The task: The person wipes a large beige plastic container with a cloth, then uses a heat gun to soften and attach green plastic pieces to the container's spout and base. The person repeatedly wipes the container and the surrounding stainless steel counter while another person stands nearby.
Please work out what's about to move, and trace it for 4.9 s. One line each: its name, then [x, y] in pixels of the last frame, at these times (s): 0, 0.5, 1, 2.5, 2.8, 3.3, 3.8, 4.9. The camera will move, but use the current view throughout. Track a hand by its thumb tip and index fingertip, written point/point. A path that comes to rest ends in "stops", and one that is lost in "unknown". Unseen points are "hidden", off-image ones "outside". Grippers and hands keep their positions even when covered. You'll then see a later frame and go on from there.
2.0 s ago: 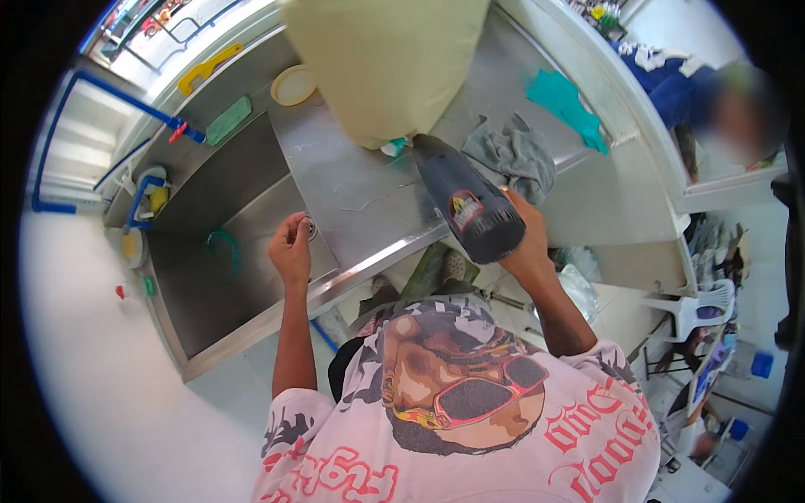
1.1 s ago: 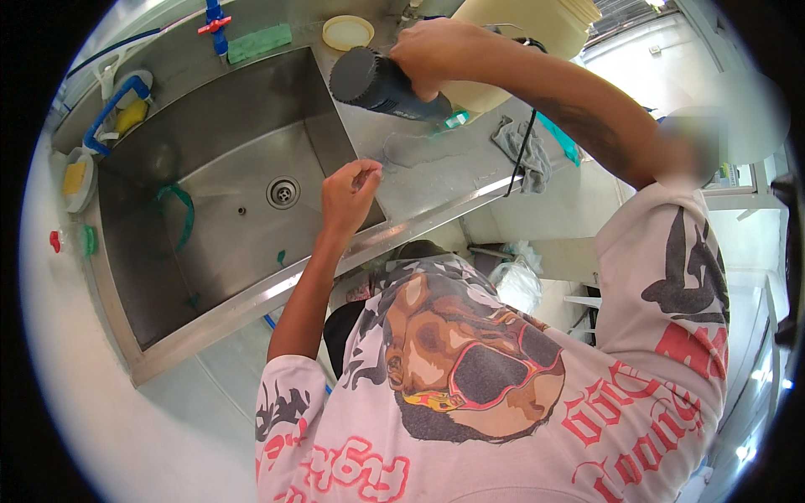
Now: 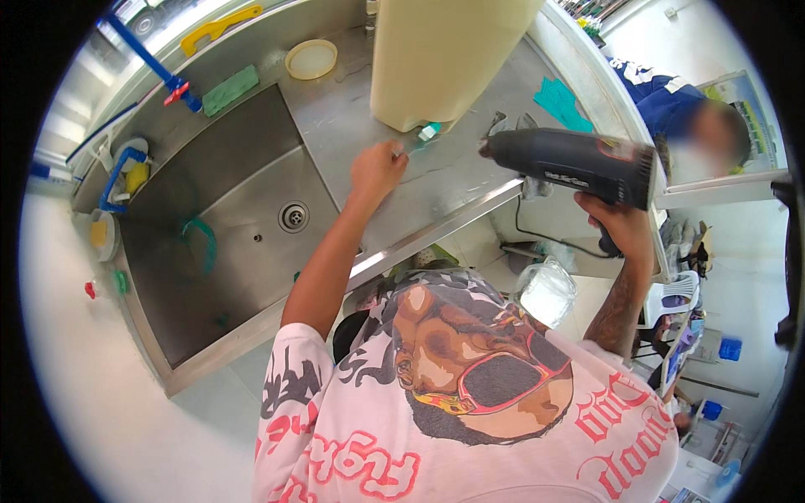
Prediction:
black heat gun: [576, 163] [621, 197] [616, 198] [529, 176] [529, 181] [587, 195] [606, 185] [643, 206]
gray cloth: [518, 131] [518, 131] [518, 131] [518, 131] [518, 131] [518, 131] [518, 131] [535, 174]
left hand: [401, 158]/[397, 149] [397, 147]/[396, 146] [388, 141]/[385, 146] [387, 148]/[385, 144] [379, 148]/[378, 145] [360, 189]/[359, 184] [390, 200]/[392, 195] [548, 187]/[557, 182]
right hand: [579, 200]/[586, 190] [608, 216]/[604, 217] [602, 214]/[597, 215] [521, 207]/[530, 180] [521, 211]/[531, 188] [578, 213]/[566, 220] [594, 206]/[584, 209] [623, 220]/[620, 223]

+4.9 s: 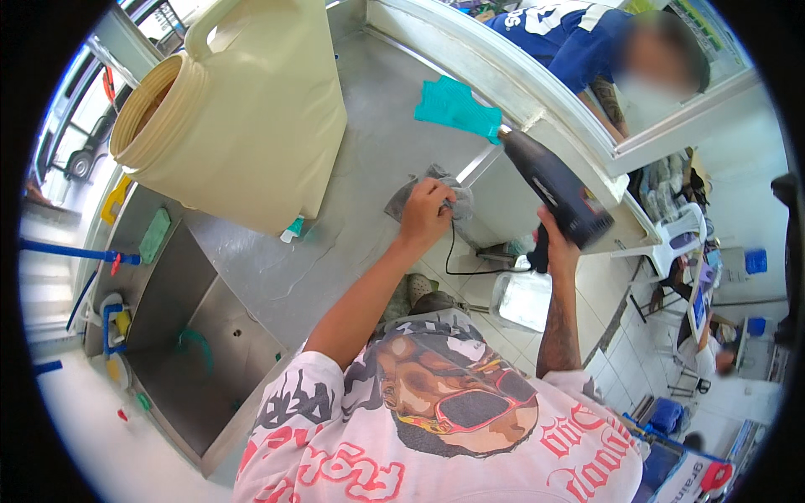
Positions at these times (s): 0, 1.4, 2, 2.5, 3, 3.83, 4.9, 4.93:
black heat gun: [556, 189] [418, 139] [414, 137] [459, 300] [377, 221] [389, 194] [378, 178] [378, 178]
gray cloth: [430, 199] [440, 226] [373, 367] [392, 383] [394, 368] [378, 358] [348, 364] [349, 364]
left hand: [444, 209]/[450, 201] [397, 256]/[386, 242] [350, 354]/[341, 349] [357, 376]/[355, 367] [354, 377]/[352, 360] [345, 377]/[340, 364] [327, 386]/[328, 378] [328, 384]/[328, 376]
right hand: [542, 210]/[544, 212] [456, 203]/[458, 181] [436, 171]/[446, 148] [484, 330]/[488, 302] [372, 241]/[374, 229] [372, 211]/[379, 205] [373, 198]/[375, 197] [375, 198]/[378, 197]

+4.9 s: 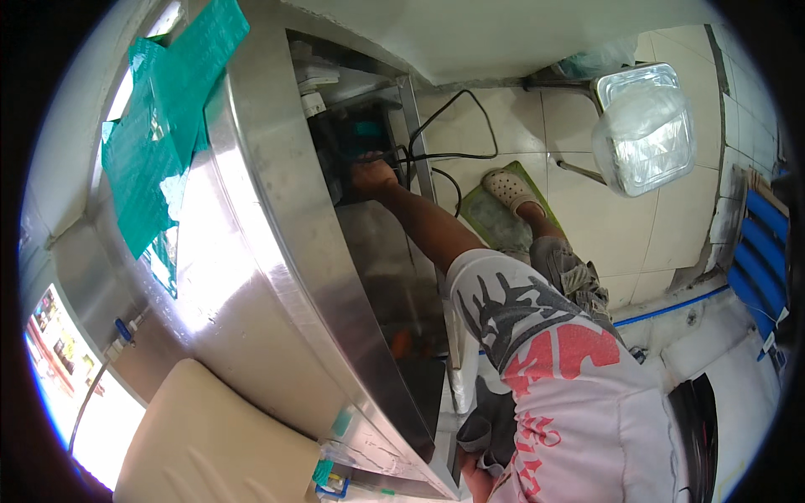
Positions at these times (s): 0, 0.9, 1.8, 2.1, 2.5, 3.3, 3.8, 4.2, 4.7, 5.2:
gray cloth: [488, 428] [495, 487] outside outside outside [451, 322] [448, 343] hidden hidden hidden
gray cloth: hidden hidden [428, 502] [502, 467] [506, 367] [498, 395] [511, 384] [478, 360] [499, 338] hidden
left hand: [483, 450]/[481, 436] [481, 449]/[473, 435] outside/[402, 482] [540, 474]/[475, 454] [521, 377]/[494, 357] [485, 404]/[480, 399] [499, 400]/[472, 392] [492, 388]/[460, 388] [468, 359]/[462, 352] [457, 467]/[445, 458]
right hand: [356, 184]/[358, 174] [491, 417]/[476, 400] outside outside/[526, 489] [581, 426]/[579, 414] [465, 286]/[471, 257] [502, 383]/[498, 377] [479, 385]/[476, 370] [448, 353]/[445, 335] [543, 265]/[546, 247]

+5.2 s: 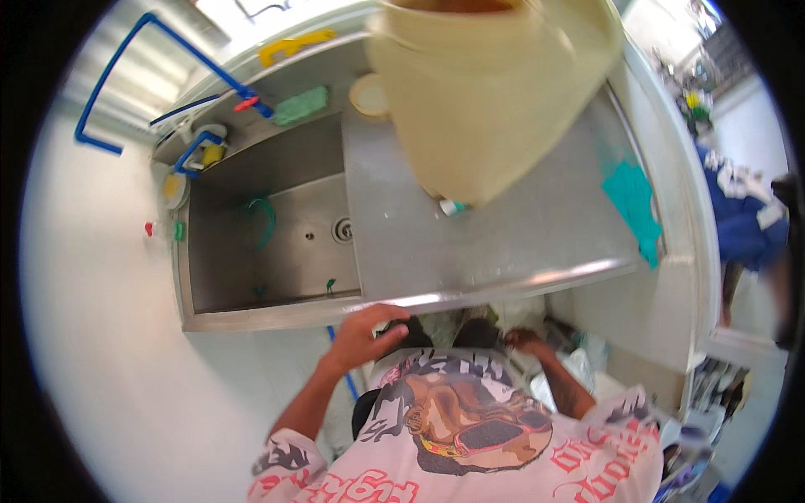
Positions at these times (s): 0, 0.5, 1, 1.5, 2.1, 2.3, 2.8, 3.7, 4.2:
large beige plastic container: [484, 101] [484, 101] [484, 101] [497, 83] [482, 76] [487, 87] [494, 94] stops
green sponge: [299, 106] [319, 103] [347, 201] [668, 118] [611, 109] [608, 168] [537, 215] [458, 234] [328, 273]
left hand: [397, 330]/[396, 315] [309, 116]/[306, 109] [332, 217]/[339, 208] [487, 201]/[416, 144] [447, 160]/[383, 106] [440, 161]/[383, 111] [277, 279]/[274, 271] [190, 298]/[193, 290] [191, 297]/[194, 288]
right hand: [502, 342]/[506, 341] [447, 333]/[449, 326] [460, 249]/[475, 216] [654, 93]/[653, 88] [617, 76]/[595, 80] [591, 144]/[607, 139] [527, 228]/[548, 209] [464, 237]/[471, 213] [347, 288]/[347, 271]

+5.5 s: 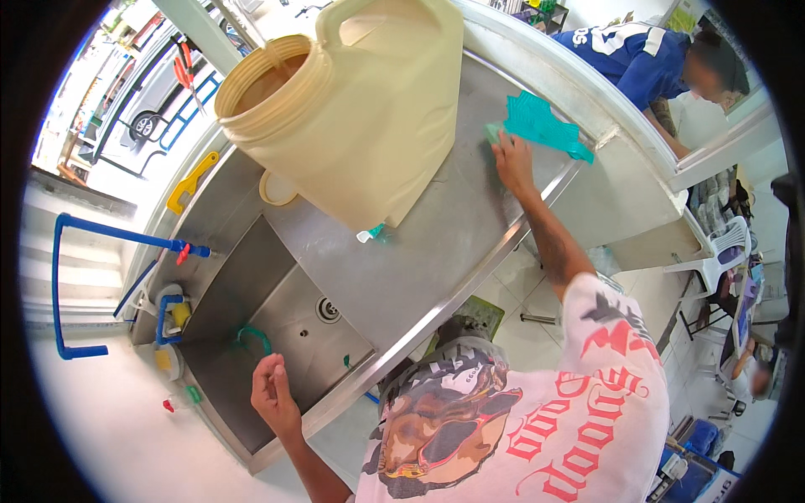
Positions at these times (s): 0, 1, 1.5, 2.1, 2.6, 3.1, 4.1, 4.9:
large beige plastic container: [358, 113] [358, 113] [358, 113] [346, 129] [374, 147] [348, 208] [341, 217] [370, 188]
green sponge: [496, 137] [505, 128] [510, 122] [449, 96] [449, 97] [452, 89] [389, 97] [446, 201]
left hand: [277, 368]/[274, 358] [317, 360]/[318, 347] [343, 22]/[351, 43] [290, 18]/[308, 18] [320, 41]/[347, 51] [239, 137]/[284, 140] [228, 156]/[278, 154] [310, 61]/[338, 83]
right hand: [494, 154]/[494, 140] [308, 376]/[302, 372] [509, 121]/[509, 111] [456, 109]/[452, 94] [452, 107]/[452, 93] [446, 99]/[444, 84] [380, 109]/[367, 102] [470, 215]/[448, 213]

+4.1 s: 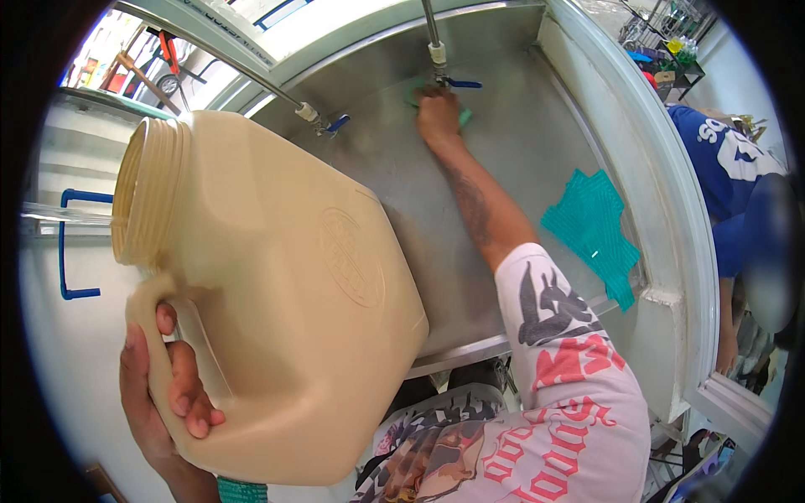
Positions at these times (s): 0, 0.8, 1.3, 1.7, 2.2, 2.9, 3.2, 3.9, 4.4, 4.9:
large beige plastic container: [270, 296] [301, 280] [318, 272] stops
green sponge: [438, 104] [439, 264] [460, 262] [380, 400] [282, 227] [354, 143] [284, 237] [270, 180] [283, 278] [339, 351]
round beige lid: [260, 193] [260, 193] [260, 193] [260, 193] [266, 184] [204, 307] [198, 315] [204, 340] [198, 280] [277, 185]
left hand: [122, 324]/[159, 314] [139, 261]/[191, 255] [183, 354]/[199, 340] [273, 332]/[276, 321] [284, 193]/[283, 187] [222, 328]/[218, 324] [221, 336]/[216, 331] [229, 362]/[223, 358] [222, 288]/[218, 283] [303, 191]/[306, 183]
right hand: [421, 115]/[408, 102] [460, 288]/[434, 278] [468, 281]/[458, 260] [380, 396]/[380, 377] [271, 224]/[286, 198] [348, 151]/[352, 147] [288, 220]/[290, 216] [269, 184]/[268, 180] [294, 276]/[288, 270] [338, 366]/[329, 352]

